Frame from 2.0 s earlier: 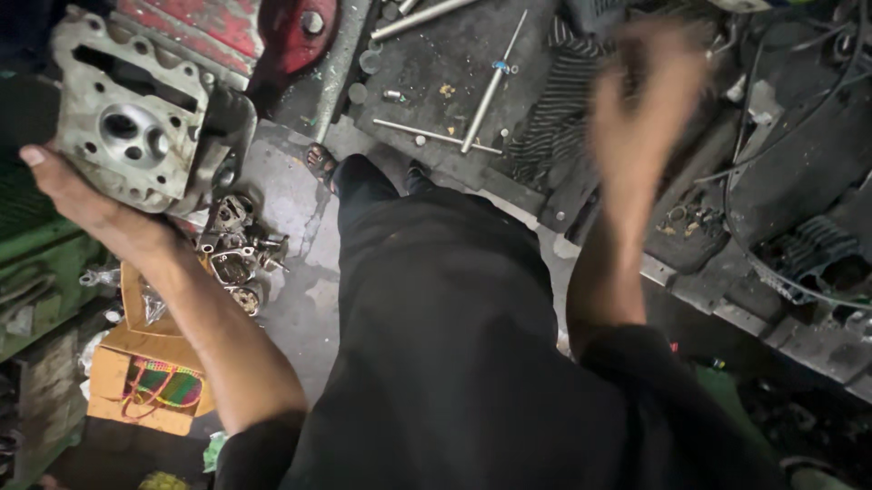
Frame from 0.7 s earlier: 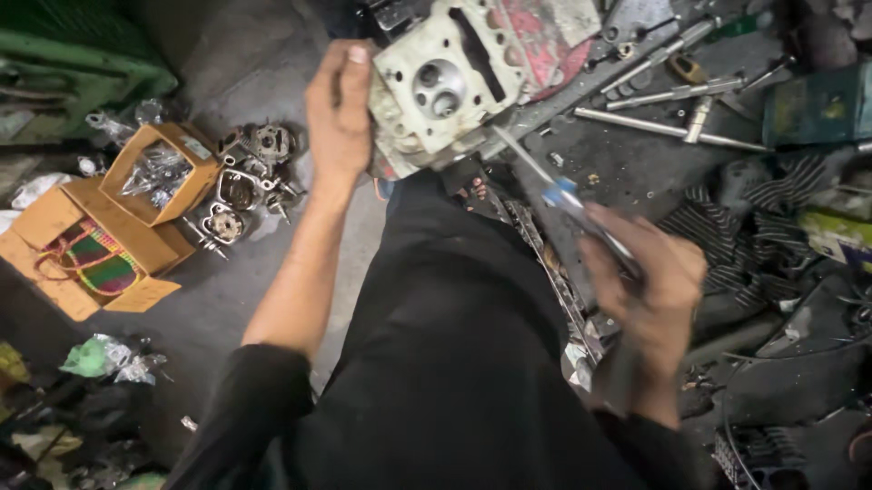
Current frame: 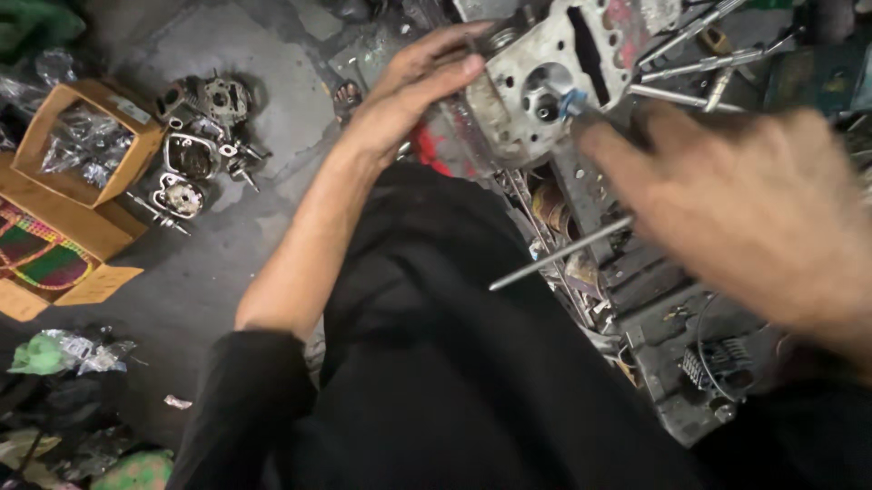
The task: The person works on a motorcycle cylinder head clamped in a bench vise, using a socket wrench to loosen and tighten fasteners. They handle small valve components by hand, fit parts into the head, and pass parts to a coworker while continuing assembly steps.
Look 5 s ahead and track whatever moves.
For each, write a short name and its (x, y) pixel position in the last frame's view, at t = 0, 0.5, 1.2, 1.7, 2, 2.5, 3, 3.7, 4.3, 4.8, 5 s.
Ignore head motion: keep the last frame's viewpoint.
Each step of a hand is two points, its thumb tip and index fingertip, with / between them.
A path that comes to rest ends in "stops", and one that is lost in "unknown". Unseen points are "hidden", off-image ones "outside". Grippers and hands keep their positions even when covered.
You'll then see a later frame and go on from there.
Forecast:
T-handle tool with blue cutter head: (610, 146) (586, 113) (597, 120) (593, 122) (574, 107) (591, 140) (611, 133) (577, 135) (591, 116) (567, 128) (581, 124)
left hand: (476, 71)/(489, 30) (501, 81)/(501, 33) (505, 82)/(495, 30) (626, 174)/(581, 169) (549, 228)/(528, 244) (586, 135)/(575, 30) (767, 9)/(646, 15) (553, 270)/(539, 184) outside (538, 254)/(529, 187) (550, 244)/(543, 129)
right hand: (650, 173)/(604, 128) (611, 148)/(615, 129) (605, 100)/(566, 87) (713, 129)/(705, 76) (612, 141)/(585, 107) (595, 175)/(575, 149) (718, 124)/(772, 18) (593, 173)/(570, 147) (703, 110)/(739, 20) (611, 193)/(587, 136) (562, 230)/(584, 166)

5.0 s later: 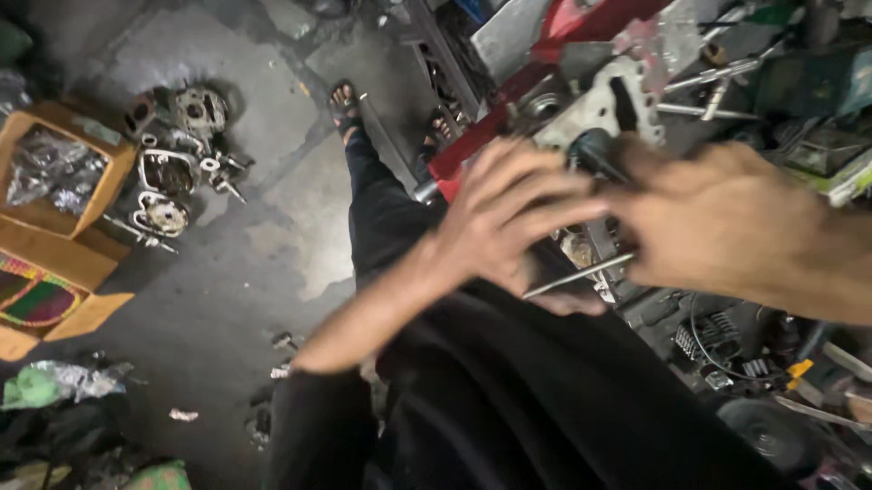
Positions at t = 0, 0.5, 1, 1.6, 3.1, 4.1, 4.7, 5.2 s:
T-handle tool with blue cutter head: (616, 174) (640, 185) (595, 170) (644, 197) (631, 190) (641, 199) (630, 186) (621, 187)
left hand: (594, 290)/(590, 193) outside/(756, 62) (575, 312)/(558, 265) (823, 117)/(765, 126) (838, 74)/(777, 77) (842, 119)/outside (624, 266)/(582, 262) (604, 311)/(605, 229)
right hand: (596, 268)/(613, 205) (722, 186)/(696, 135) (611, 230)/(591, 176) (660, 185)/(618, 183) (738, 192)/(704, 144) (659, 213)/(620, 174) (684, 249)/(667, 197) (626, 263)/(594, 202)

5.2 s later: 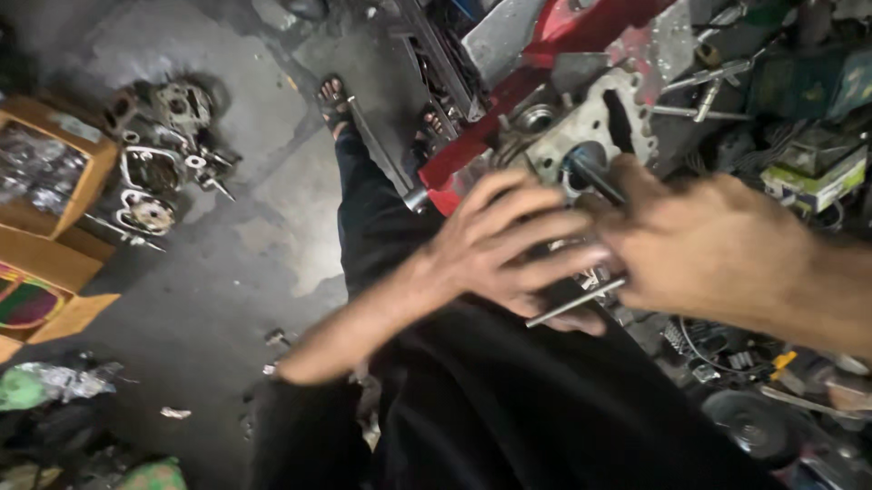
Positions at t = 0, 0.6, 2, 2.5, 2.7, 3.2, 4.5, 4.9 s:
T-handle tool with blue cutter head: (610, 193) (659, 225) (682, 248) (605, 191) (634, 264) (645, 214) (642, 217) (845, 254)
left hand: (592, 321)/(593, 241) (781, 167)/(697, 132) (697, 230)/(591, 198) (583, 329)/(586, 255) (678, 242)/(715, 157) (840, 136)/(682, 122) (768, 135)/(764, 99) (305, 95)/(307, 87)
right hand: (615, 270)/(583, 208) (767, 207)/(830, 114) (750, 223)/(795, 139) (638, 278)/(606, 195) (610, 258)/(619, 207) (744, 223)/(729, 163) (761, 267)/(701, 244) (785, 265)/(769, 269)

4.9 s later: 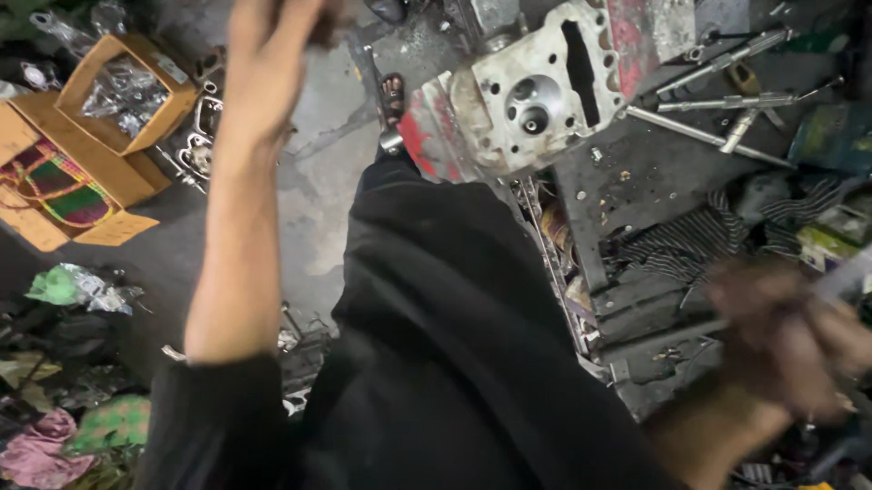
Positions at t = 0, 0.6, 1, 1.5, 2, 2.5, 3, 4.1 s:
T-handle tool with blue cutter head: (838, 283) (676, 168) (684, 156) stops
dark striped rag: (702, 238) (702, 238) (724, 267) (740, 325) (595, 365) (505, 341) (464, 183) (459, 215)
left hand: (302, 9)/(312, 10) (376, 119)/(377, 109) (344, 17)/(342, 6) (515, 227)/(536, 202) (536, 367)/(553, 348) (443, 331)/(495, 294) (418, 290)/(456, 266) (445, 294)/(473, 278)
right hand: (771, 295)/(754, 299) (636, 164)/(662, 145) (668, 240)/(728, 223) (748, 380)/(739, 376) (610, 366)/(632, 334) (547, 458)/(546, 418) (470, 182)/(504, 149) (499, 165)/(519, 118)

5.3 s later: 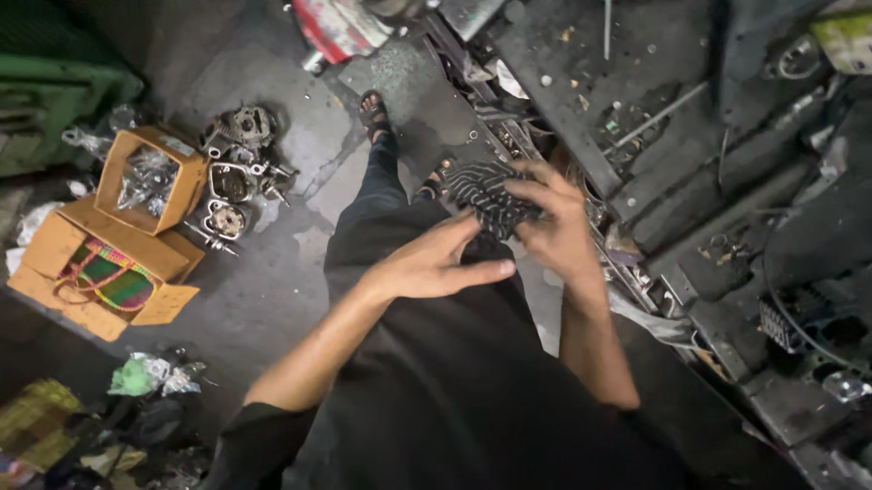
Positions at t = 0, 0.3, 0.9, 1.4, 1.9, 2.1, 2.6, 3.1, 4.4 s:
dark striped rag: (490, 200) (552, 198) (667, 101) (667, 101) (656, 105) (655, 127) (726, 96) (701, 87) (778, 135)
small metal engine valve: hidden hidden outside (473, 112) (537, 131) (571, 108) (753, 122) (736, 145) (720, 202)
left hand: (509, 269)/(519, 213) (495, 267)/(509, 234) (444, 179)/(456, 162) (469, 137)/(470, 34) (508, 121)/(536, 118) (550, 114)/(572, 113) (705, 163)/(710, 160) (703, 182)/(734, 197) (707, 176)/(740, 188)
right hand: (523, 219)/(509, 181) (602, 206)/(600, 171) outside (503, 105)/(496, 97) (642, 115)/(687, 92) (717, 117)/(714, 122) (746, 176)/(736, 131) (725, 154)/(740, 148) (752, 160)/(783, 163)

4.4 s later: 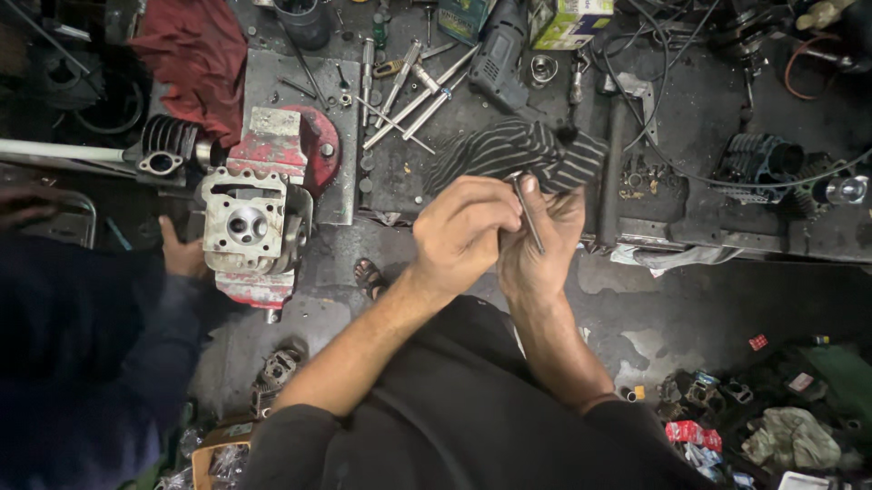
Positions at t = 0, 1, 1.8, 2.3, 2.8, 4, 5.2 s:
dark striped rag: (525, 154) (505, 144) (456, 171) (507, 166) (464, 197) (456, 207) (460, 177)
small metal engine valve: (527, 214) (423, 166) (437, 202) (417, 209) (439, 206) (457, 229) (408, 323)
left hand: (500, 212)/(510, 212) (423, 163)/(418, 162) (444, 200)/(444, 191) (426, 212)/(423, 202) (446, 214)/(436, 207) (449, 227)/(457, 229) (390, 332)/(392, 316)
right hand: (525, 176)/(544, 162) (572, 103)/(557, 97) (453, 223)/(451, 192) (573, 152)/(562, 159) (462, 210)/(466, 181) (459, 202)/(442, 194) (507, 107)/(506, 78)

